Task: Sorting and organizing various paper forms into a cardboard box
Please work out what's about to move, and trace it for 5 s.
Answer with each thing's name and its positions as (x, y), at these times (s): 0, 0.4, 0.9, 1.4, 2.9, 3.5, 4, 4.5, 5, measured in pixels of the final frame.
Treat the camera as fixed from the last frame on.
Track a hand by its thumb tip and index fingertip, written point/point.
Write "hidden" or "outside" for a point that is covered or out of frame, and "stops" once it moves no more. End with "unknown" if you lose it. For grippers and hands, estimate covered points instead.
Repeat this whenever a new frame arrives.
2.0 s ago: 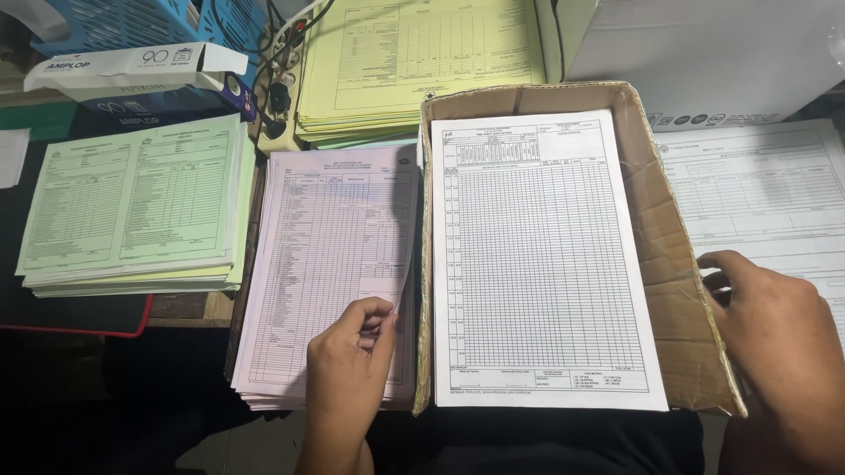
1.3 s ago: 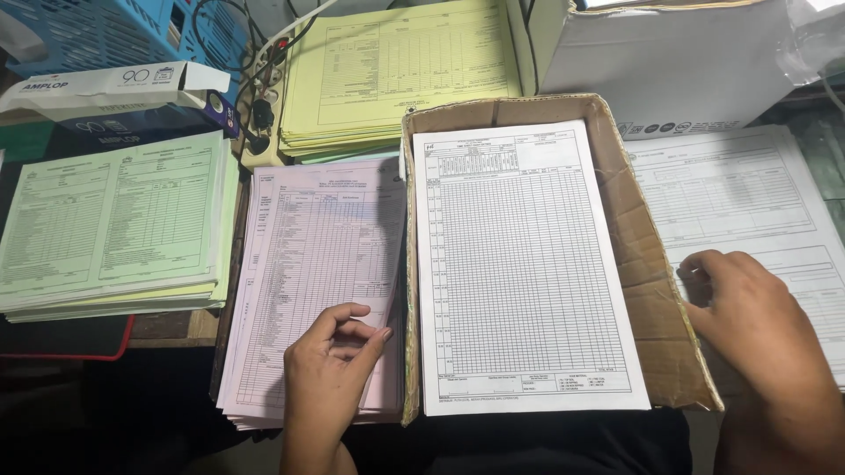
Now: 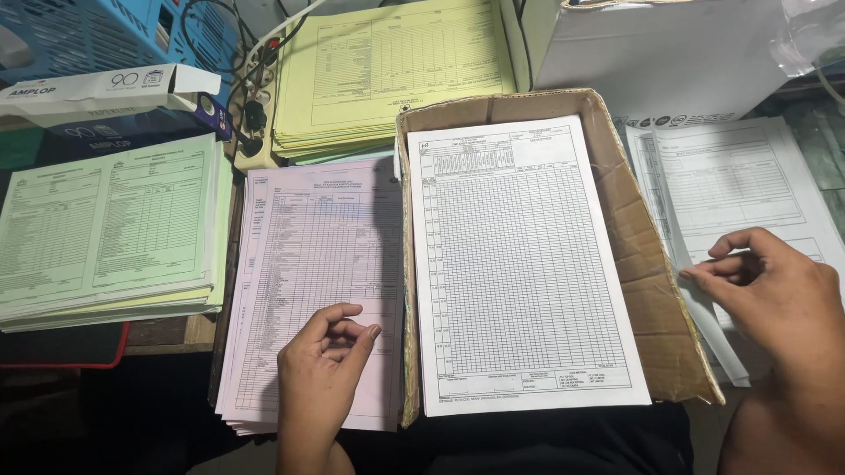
pink checklist form: (323, 288) (323, 288) (321, 288) (348, 282) (515, 259) (445, 286) stops
white two-section form: (742, 231) (738, 235) (728, 233) (717, 232) (727, 238) (598, 269) (549, 279) (551, 244) (542, 266)
left hand: (375, 331)/(364, 313) (370, 331)/(363, 307) (389, 347)/(382, 324) (352, 328)/(346, 306) (559, 446)/(566, 361) (551, 454)/(561, 360) (475, 372)/(447, 270) outside/(444, 318) (554, 442)/(529, 373)
right hand: (686, 271)/(711, 261) (691, 253)/(713, 241) (706, 237)/(709, 259) (696, 240)/(702, 267) (748, 282)/(744, 297) (592, 361)/(548, 338) (650, 424)/(601, 346) (727, 368)/(693, 326) (694, 408)/(640, 359)

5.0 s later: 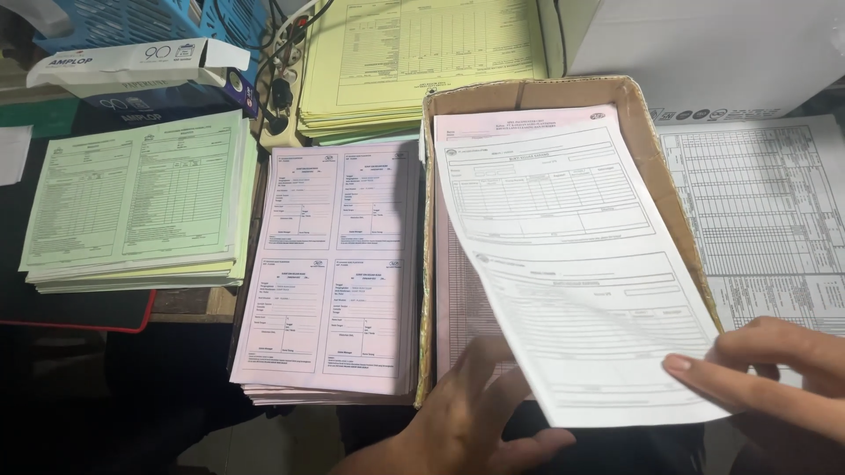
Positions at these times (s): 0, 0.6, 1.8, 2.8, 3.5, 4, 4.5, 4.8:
white two-section form: (568, 257) (543, 248) stops
pink four-panel form: (331, 260) (331, 260) (331, 260) (331, 260) (335, 265) (339, 274) (340, 268) (361, 247)
left hand: (572, 436)/(551, 363) (393, 397)/(392, 381) (514, 436)/(508, 331) (404, 333)/(386, 287) (397, 327)/(397, 309) (401, 323)/(392, 304) (389, 310)/(375, 312) (411, 336)/(404, 330)
right hand: (721, 413)/(668, 358) (762, 341)/(718, 288) (688, 298)/(706, 304) (708, 274)/(722, 302) (710, 278)/(719, 310) (709, 278)/(709, 309) (709, 285)/(715, 302) (706, 284)/(716, 302)

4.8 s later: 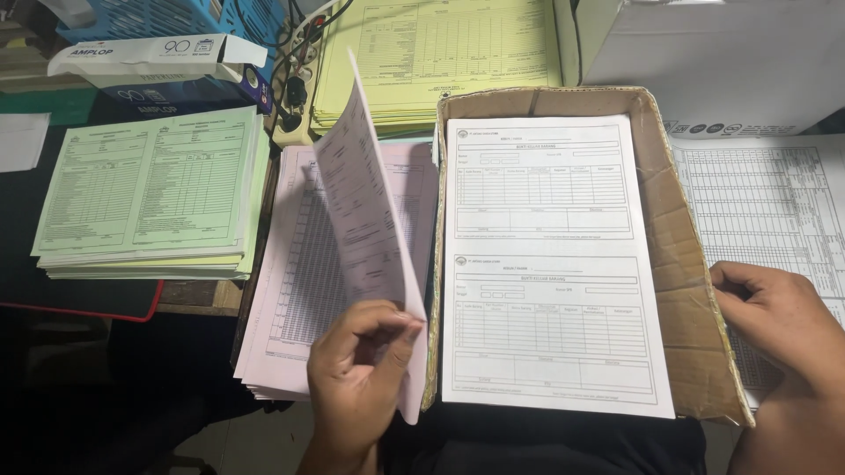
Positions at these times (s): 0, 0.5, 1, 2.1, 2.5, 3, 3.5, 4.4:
pink four-panel form: (372, 244) (472, 253) (539, 254) (550, 248) (549, 251) (481, 373) stops
white landscape table form: (772, 244) (772, 244) (782, 247) (765, 249) (775, 252) (791, 259) (770, 265) (595, 269)
left hand: (417, 335)/(410, 328) (562, 428)/(536, 335) outside/(637, 345) (579, 415)/(600, 370) (593, 431)/(599, 388) (471, 355)/(452, 293) (445, 346)/(448, 258) (469, 353)/(456, 263)
right hand: (708, 296)/(718, 314) (716, 297)/(712, 310) (710, 286)/(713, 306) (705, 278)/(712, 308) (708, 274)/(721, 306) (708, 281)/(718, 311) (745, 278)/(748, 298) (595, 334)/(587, 335)

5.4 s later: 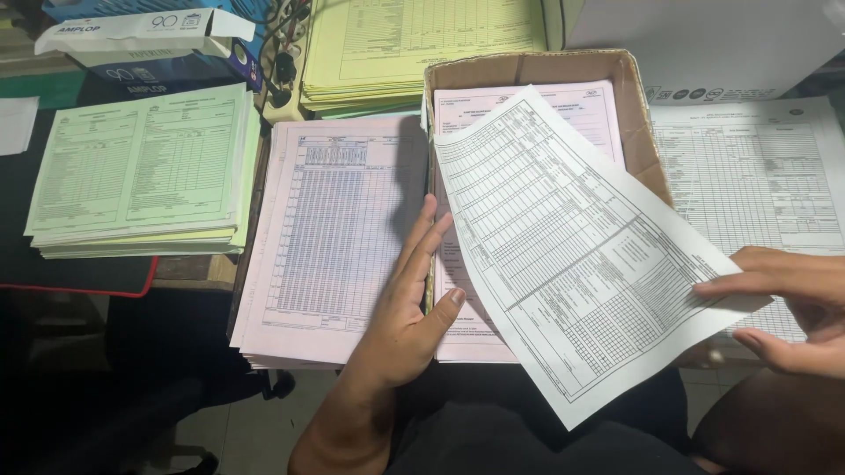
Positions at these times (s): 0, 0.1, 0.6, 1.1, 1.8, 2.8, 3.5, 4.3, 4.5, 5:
white landscape table form: (574, 257) (573, 254) (576, 252) (553, 239) (533, 216) stops
pink grid form: (337, 235) (337, 235) (337, 235) (337, 235) (337, 235) (340, 233) (343, 228) (385, 243) (403, 239) (464, 237)
white checklist form: (753, 205) (753, 205) (753, 205) (753, 205) (753, 205) (753, 205) (734, 227) (726, 208) (723, 202) (750, 192)
left hand: (464, 290)/(451, 214) (464, 286)/(449, 213) (469, 292)/(452, 215) (436, 304)/(452, 217) (424, 304)/(433, 221) (389, 278)/(394, 250) (394, 272)/(369, 273) (383, 274)/(397, 268) (400, 285)/(410, 259) (563, 420)/(544, 288)
right hand: (733, 336)/(700, 286) (744, 320)/(714, 273) (706, 323)/(707, 318) (698, 328)/(656, 303) (615, 383)/(598, 313) (687, 256)/(685, 240) (704, 232)/(730, 224) (757, 217)/(737, 211) (759, 222)/(740, 210) outside/(805, 172)

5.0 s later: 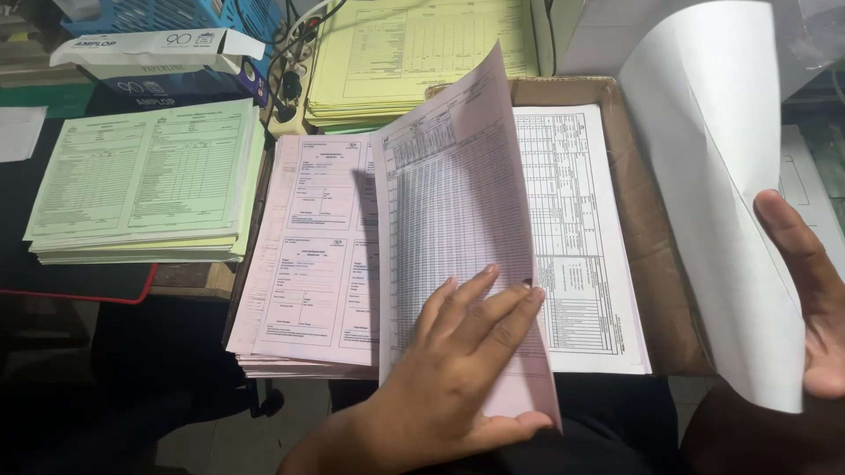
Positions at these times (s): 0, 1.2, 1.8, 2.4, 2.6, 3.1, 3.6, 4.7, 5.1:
pink grid form: (462, 244) (456, 277) (456, 277) hidden hidden hidden hidden hidden hidden
white checklist form: (720, 211) (569, 250) (534, 238) stops
left hand: (552, 425)/(535, 297) (564, 377)/(573, 383) (448, 329)/(440, 300) (418, 327)/(394, 246) (391, 336)/(413, 248) (449, 342)/(435, 247) (476, 393)/(487, 298) (380, 322)/(389, 263) (391, 302)/(389, 262)
right hand: (835, 396)/(773, 197) (604, 422)/(566, 328) (550, 402)/(540, 371) (746, 257)/(708, 199) (704, 285)/(666, 221) (675, 301)/(641, 226) (668, 284)/(642, 202) (667, 296)/(655, 255) (645, 281)/(647, 262)

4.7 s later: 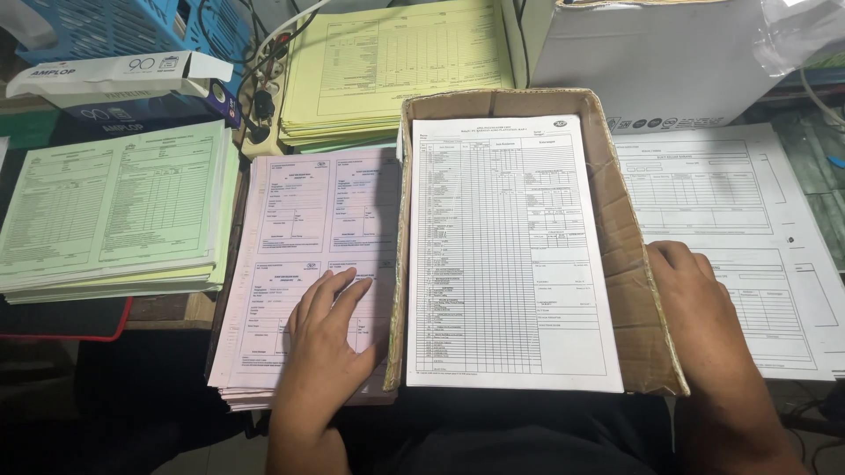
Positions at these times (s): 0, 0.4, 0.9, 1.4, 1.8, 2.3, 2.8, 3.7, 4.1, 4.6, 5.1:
left hand: (363, 344)/(369, 283) (374, 323)/(369, 282) (380, 320)/(367, 280) (379, 318)/(367, 280) (384, 314)/(366, 280) (371, 323)/(367, 281) (372, 322)/(366, 283) (378, 314)/(367, 281) (377, 320)/(367, 279) (372, 325)/(367, 281) (366, 409)/(374, 323)
right hand: (651, 299)/(637, 258) (629, 285)/(630, 265) (632, 281)/(629, 266) (630, 282)/(625, 263) (636, 278)/(632, 268) (654, 246)/(640, 225) (639, 260)/(623, 217) (647, 287)/(641, 269) (646, 290)/(660, 314) (672, 259)/(675, 277) (649, 375)/(634, 311)

